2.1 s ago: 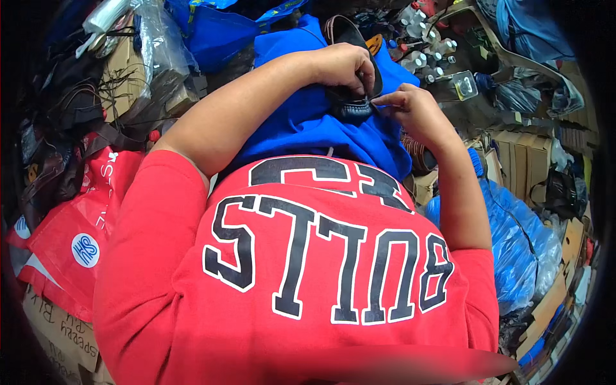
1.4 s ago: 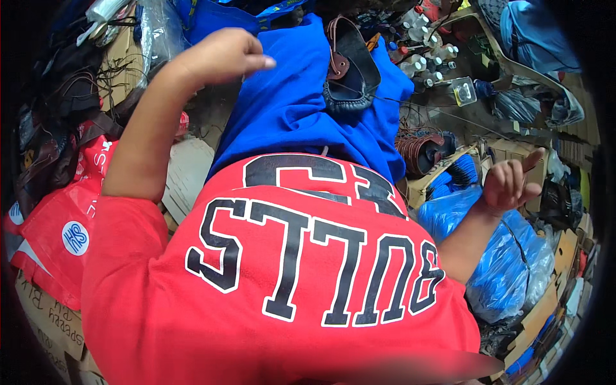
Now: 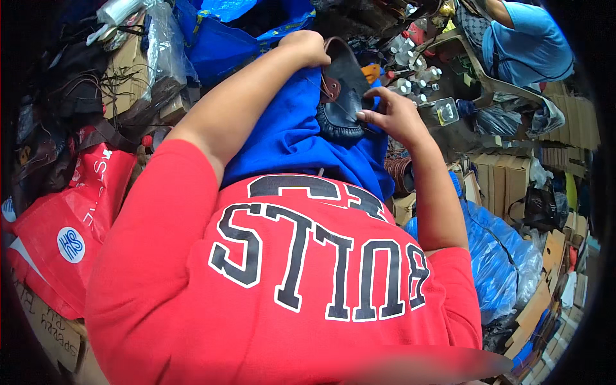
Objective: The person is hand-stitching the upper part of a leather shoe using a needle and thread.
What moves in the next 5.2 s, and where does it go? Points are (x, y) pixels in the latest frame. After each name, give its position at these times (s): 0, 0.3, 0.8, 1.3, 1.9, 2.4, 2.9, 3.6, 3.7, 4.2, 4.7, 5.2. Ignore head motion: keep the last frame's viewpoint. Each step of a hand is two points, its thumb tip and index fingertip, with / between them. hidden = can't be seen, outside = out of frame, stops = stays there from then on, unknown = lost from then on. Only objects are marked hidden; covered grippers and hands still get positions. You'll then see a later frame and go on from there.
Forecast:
black leather shoe upper: (343, 91) (332, 71) (351, 89) (349, 75) (351, 87) stops
steel sewing needle: hidden hidden hidden (375, 130) (367, 124) (370, 126) (372, 128) (366, 125) (367, 125) (364, 125) hidden hidden
dark stitching thread: (321, 98) (291, 86) (339, 108) (395, 139) (398, 132) (401, 122) (294, 55) (292, 55) (291, 55) (289, 57) (284, 75) (300, 84)
left hand: (324, 62)/(315, 53) (303, 37)/(297, 31) (327, 63)/(320, 47) (371, 115)/(375, 106) (367, 122)/(362, 113) (366, 123)/(359, 114) (361, 119)/(366, 119) (359, 120)/(367, 120) (357, 121)/(367, 121) (347, 122)/(360, 119) (328, 120)/(344, 111) (287, 126)/(300, 112)
right hand: (362, 116)/(370, 98) (343, 113)/(356, 101) (359, 122)/(371, 130) (451, 130)/(450, 128) (368, 131)/(380, 136) (426, 158)/(430, 173) (389, 140)/(383, 132) (379, 133)/(372, 126) (381, 134)/(374, 127) (367, 130)/(365, 123) (375, 145)/(366, 129) (375, 152)/(364, 130)

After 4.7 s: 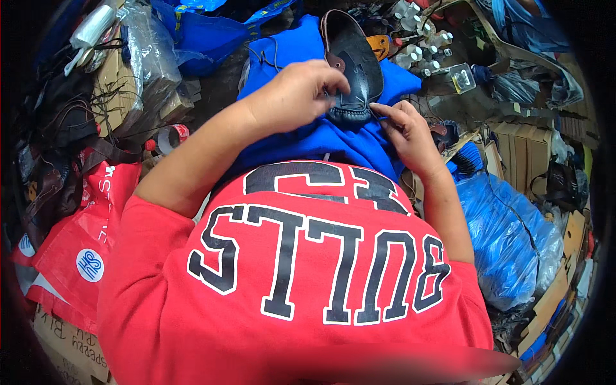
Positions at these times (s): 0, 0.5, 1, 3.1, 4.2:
steel sewing needle: hidden hidden (274, 115) (322, 91) (362, 99)
dark stitching thread: (271, 60) (291, 67) (287, 66) (251, 68) (265, 80)
left hand: (328, 102)/(344, 90) (284, 114)/(296, 97) (265, 115)/(264, 108) (313, 89)/(323, 86) (344, 96)/(351, 93)

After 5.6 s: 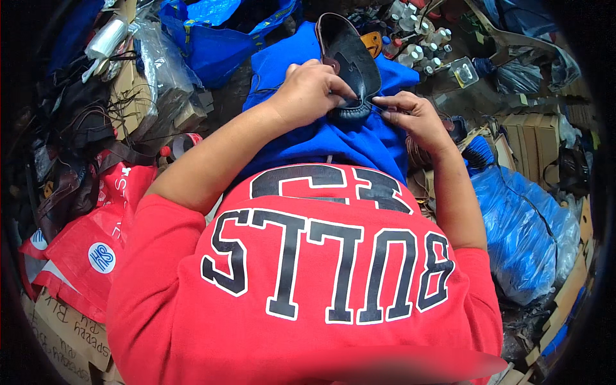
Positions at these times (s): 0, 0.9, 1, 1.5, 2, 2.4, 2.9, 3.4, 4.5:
black leather shoe upper: (350, 67) (353, 84) (352, 79) (348, 55) (351, 59) (355, 62) (352, 63) (341, 60) (344, 64)
steel sewing needle: (370, 100) hidden hidden hidden (383, 100) (385, 106) hidden hidden (359, 74)
steel sewing needle: hidden hidden hidden hidden hidden hidden hidden (324, 80) (290, 75)
dark stitching thread: (262, 90) (361, 89) (362, 80) (277, 63) (274, 66) (275, 68) (271, 67) (387, 81) hidden
left hand: (340, 102)/(351, 95) (356, 77)/(358, 71) (358, 60)/(359, 54) (357, 93)/(357, 90) (350, 94)/(350, 92) (350, 98)/(353, 98) (344, 99)/(346, 97) (305, 84)/(309, 83) (274, 83)/(274, 82)
right hand: (385, 119)/(373, 102) (373, 108)/(370, 101) (373, 107)/(370, 101) (374, 104)/(374, 101) (393, 116)/(395, 113) (419, 91)/(421, 89) (383, 104)/(379, 104) (469, 114)/(465, 112) (368, 89)/(364, 82)

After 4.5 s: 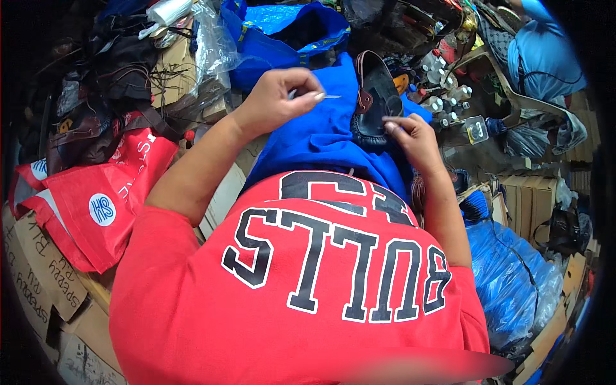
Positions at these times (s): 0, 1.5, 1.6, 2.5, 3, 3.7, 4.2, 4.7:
steel sewing needle: (385, 111) (402, 124) (399, 124) (389, 135) (386, 128) hidden hidden hidden
left hand: (317, 99)/(317, 99) (385, 124)/(390, 116) (384, 128)/(387, 121) (377, 131)/(388, 132) (374, 130)/(385, 128) (326, 124)/(323, 115) (327, 38)/(317, 56) (363, 57)/(343, 54)
right hand: (390, 125)/(388, 119) (414, 131)/(411, 123) (411, 131)/(407, 124) (399, 146)/(396, 140) (398, 141)/(391, 139) (516, 175)/(510, 168) (443, 202)/(447, 208) (429, 128)/(432, 103)

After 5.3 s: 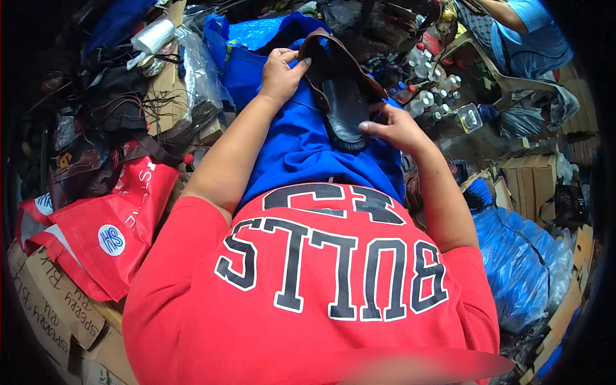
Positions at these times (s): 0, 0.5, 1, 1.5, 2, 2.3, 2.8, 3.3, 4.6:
black leather shoe upper: (344, 92) (351, 95) (347, 94) (359, 93) (355, 94) (356, 94) stops
dark stitching thread: (303, 104) (314, 105) (331, 126) (301, 80) (299, 77) (304, 74) (303, 75) (306, 77) (300, 86)
left hand: (310, 62)/(304, 54) (319, 70)/(310, 66) (324, 104)/(328, 93) (374, 118)/(377, 109) (375, 118)/(374, 111) (364, 122)/(382, 116) (366, 123)/(381, 116) (370, 125)/(385, 118) (349, 122)/(358, 122)
right hand: (362, 124)/(369, 115) (367, 128)/(374, 132) (364, 119)/(375, 124) (378, 129)/(392, 127) (418, 141)/(422, 146) (400, 131)/(396, 125) (396, 129)/(393, 124) (398, 132)/(392, 129) (398, 137)/(381, 128)

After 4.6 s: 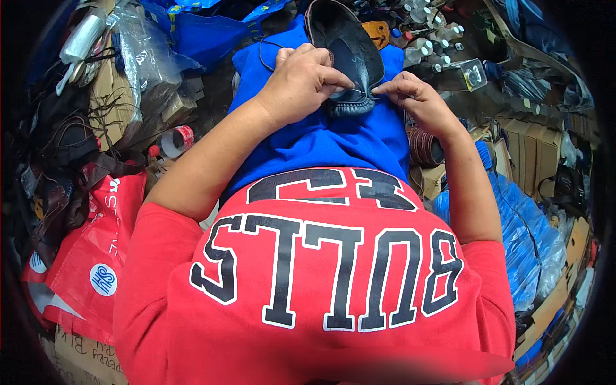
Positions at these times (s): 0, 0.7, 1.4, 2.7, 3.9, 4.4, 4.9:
black leather shoe upper: (347, 58) (351, 55) (352, 57) (341, 62) (333, 50) (333, 50) (345, 66)
dark stitching thread: (266, 48) (278, 42) (284, 44) hidden (289, 66) (254, 72) (285, 35)
left hand: (335, 88)/(347, 88) (343, 92)/(352, 89) (346, 99)/(346, 93) (325, 95)/(336, 95) (378, 124)/(368, 127) (54, 106)/(48, 107) (358, 88)/(363, 75)
right hand: (397, 103)/(376, 93) (387, 105)/(373, 92) (367, 107)/(367, 103) (381, 98)/(375, 97) (428, 68)/(412, 67) (492, 168)/(494, 165) (389, 83)/(384, 77)

